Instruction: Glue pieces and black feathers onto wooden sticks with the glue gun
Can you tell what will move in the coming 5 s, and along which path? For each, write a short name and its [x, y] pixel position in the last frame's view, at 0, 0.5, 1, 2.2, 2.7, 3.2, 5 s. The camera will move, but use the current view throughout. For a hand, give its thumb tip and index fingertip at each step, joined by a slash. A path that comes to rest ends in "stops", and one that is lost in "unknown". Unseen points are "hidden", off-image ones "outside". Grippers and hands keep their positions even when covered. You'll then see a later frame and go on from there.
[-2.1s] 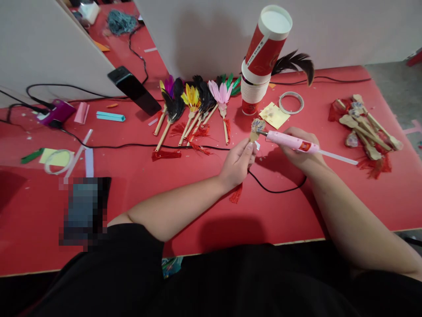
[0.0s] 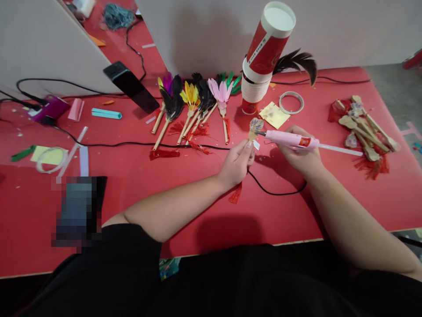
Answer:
pink hot glue gun: [292, 139] [294, 139] [296, 137] [293, 138] [288, 145] [295, 143] [290, 153]
right hand: [268, 139]/[281, 145] [270, 139]/[283, 143] [269, 141]/[276, 143] [268, 137]/[286, 143] [270, 151]/[288, 154] [279, 147]/[292, 149] [273, 147]/[287, 156]

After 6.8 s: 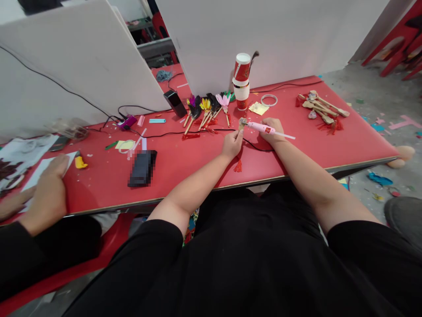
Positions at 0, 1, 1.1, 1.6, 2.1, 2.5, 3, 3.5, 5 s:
pink hot glue gun: [262, 129] [276, 122] [274, 123] [265, 130] [265, 127] [262, 128] [264, 127] [265, 128] hidden
right hand: [261, 131]/[264, 130] [266, 124]/[268, 129] [265, 125]/[268, 130] [259, 133]/[264, 135] [262, 131]/[265, 133] stops

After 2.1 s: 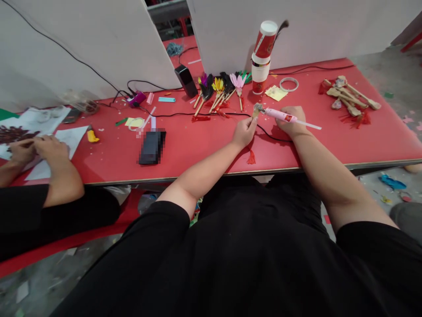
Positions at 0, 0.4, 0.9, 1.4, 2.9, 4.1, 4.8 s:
wooden stick with red tassel: [255, 115] [252, 116] [254, 115] [254, 116] [257, 118] [256, 118] [257, 125]
left hand: [260, 114]/[249, 130] [260, 114]/[249, 130] [259, 114]/[249, 130] [259, 115]/[249, 130] [262, 116]/[250, 131] [258, 119]/[252, 131] [259, 125]/[248, 136]

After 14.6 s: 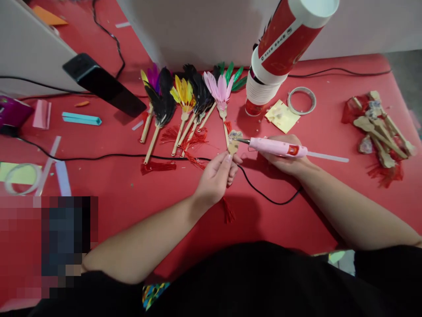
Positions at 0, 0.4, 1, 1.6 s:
pink hot glue gun: [277, 148] [270, 154] [275, 139] [267, 157]
left hand: [235, 152]/[238, 164] [236, 155]/[238, 167] [241, 153]/[241, 164] [242, 157]/[241, 167]
right hand: [254, 149]/[269, 157] [257, 157]/[272, 160] [255, 149]/[268, 150] [253, 158]/[266, 163]

